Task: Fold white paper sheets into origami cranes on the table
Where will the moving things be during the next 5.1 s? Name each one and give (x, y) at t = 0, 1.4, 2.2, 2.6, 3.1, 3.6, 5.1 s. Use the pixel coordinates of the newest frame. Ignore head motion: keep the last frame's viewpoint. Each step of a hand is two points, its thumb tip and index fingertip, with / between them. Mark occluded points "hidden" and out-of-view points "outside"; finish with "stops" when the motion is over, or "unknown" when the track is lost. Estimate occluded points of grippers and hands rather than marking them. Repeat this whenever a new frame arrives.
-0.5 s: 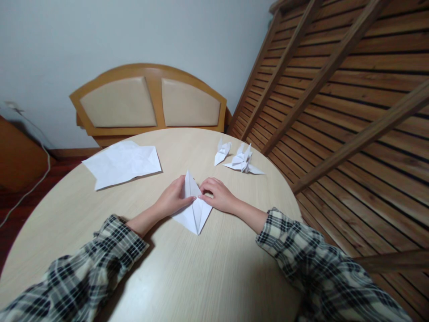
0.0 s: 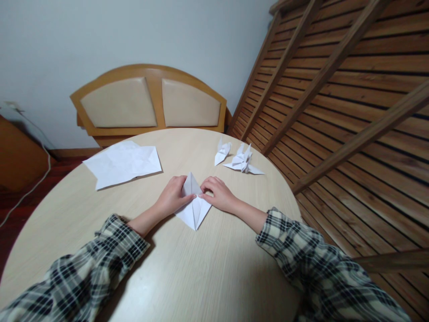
left hand: (194, 195)/(191, 184) (196, 195)/(191, 198) (196, 194)/(191, 197) (194, 188)/(190, 197) (190, 189)/(190, 170) (192, 190)/(195, 184) (196, 213)/(197, 189)

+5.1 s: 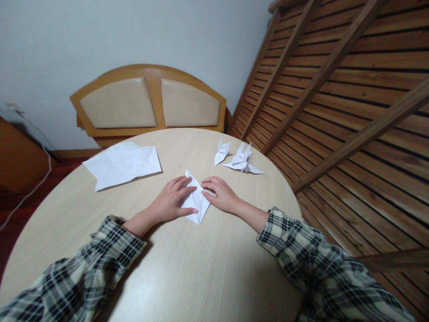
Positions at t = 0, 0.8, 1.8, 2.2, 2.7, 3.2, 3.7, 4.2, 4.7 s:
partly folded white origami paper: (194, 199) (193, 201) (190, 190) (192, 191) (194, 193) (195, 189) (194, 194) (196, 193) (198, 194)
left hand: (196, 213)/(197, 189) (196, 197)/(190, 193) (187, 188)/(186, 187) (187, 185)/(188, 187) (186, 179)/(189, 185) (188, 185)/(190, 184) (183, 188)/(185, 172) (194, 200)/(201, 190) (199, 214)/(199, 193)
right hand: (202, 192)/(198, 188) (203, 191)/(192, 186) (202, 185)/(199, 178) (203, 185)/(208, 190) (204, 187)/(211, 192) (206, 184)/(204, 181) (204, 188)/(202, 180) (205, 186)/(203, 184) (214, 186)/(207, 185)

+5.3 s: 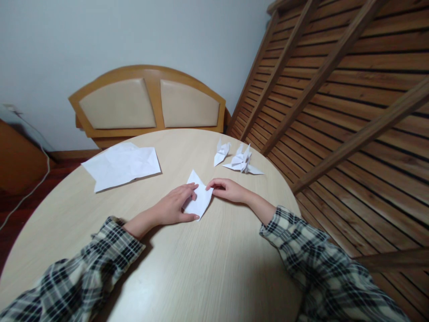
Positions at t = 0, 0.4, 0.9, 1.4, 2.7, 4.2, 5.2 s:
left hand: (197, 218)/(194, 202) (197, 218)/(201, 201) (197, 218)/(199, 200) (198, 218)/(198, 197) (198, 203)/(200, 196) (202, 216)/(199, 194) (202, 219)/(201, 190)
right hand: (211, 193)/(206, 192) (210, 192)/(204, 192) (206, 190)/(204, 191) (203, 190)/(204, 191) (202, 190)/(204, 190) (197, 210)/(199, 188) (205, 187)/(208, 184)

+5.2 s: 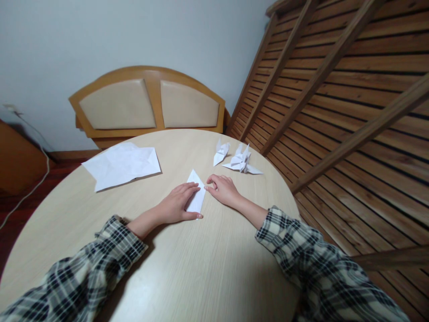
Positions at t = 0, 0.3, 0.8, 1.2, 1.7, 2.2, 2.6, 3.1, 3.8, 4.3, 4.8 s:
left hand: (201, 219)/(201, 190) (201, 218)/(202, 189) (202, 219)/(201, 189) (201, 219)/(201, 189) (199, 210)/(199, 187) (174, 191)/(182, 192) (178, 192)/(185, 194) (180, 194)/(185, 195) (187, 194)/(184, 195) (190, 194)/(185, 196) (191, 195)/(187, 193)
right hand: (205, 187)/(208, 184) (207, 187)/(208, 185) (202, 191)/(207, 185) (197, 205)/(203, 188) (198, 208)/(200, 194) (198, 210)/(200, 195) (198, 209)/(200, 195) (198, 209)/(200, 195) (198, 209)/(196, 201) (200, 205)/(197, 203) (202, 209)/(198, 209)

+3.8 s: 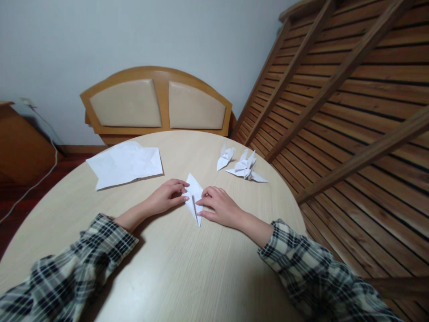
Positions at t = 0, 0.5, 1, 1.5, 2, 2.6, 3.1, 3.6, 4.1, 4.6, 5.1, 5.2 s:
left hand: (188, 198)/(184, 198) (191, 198)/(185, 199) (191, 198)/(188, 197) (192, 199)/(188, 196) (192, 199)/(188, 196) (191, 199)/(187, 196) (191, 199)/(187, 196) (191, 199)/(188, 195) (187, 193)/(185, 194) (184, 190)/(187, 191) stops
right hand: (198, 215)/(196, 206) (200, 211)/(198, 208) (202, 215)/(198, 214) (201, 218)/(199, 220) (203, 218)/(193, 218) (206, 220)/(195, 225) (208, 223)/(197, 229) (202, 221)/(192, 215) stops

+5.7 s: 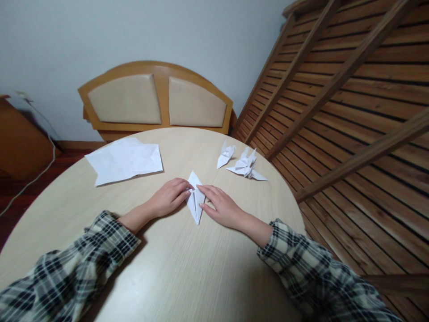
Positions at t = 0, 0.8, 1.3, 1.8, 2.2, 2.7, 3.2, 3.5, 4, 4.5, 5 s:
left hand: (189, 192)/(193, 191) (190, 202)/(181, 206) (188, 217)/(182, 206) (190, 215)/(188, 212) (187, 204)/(185, 205) (188, 194)/(185, 195) (183, 196)/(194, 187) (183, 193)/(193, 188) (187, 191)/(190, 194) (189, 185)/(186, 194) (185, 181)/(185, 192)
right hand: (200, 205)/(193, 187) (203, 206)/(199, 198) (204, 208)/(201, 200) (202, 205)/(202, 201) (205, 197)/(201, 196) (209, 195)/(203, 197) (212, 196)/(203, 196) (211, 196)/(201, 192) (208, 191)/(205, 194) (207, 187)/(209, 192) (209, 186)/(213, 194)

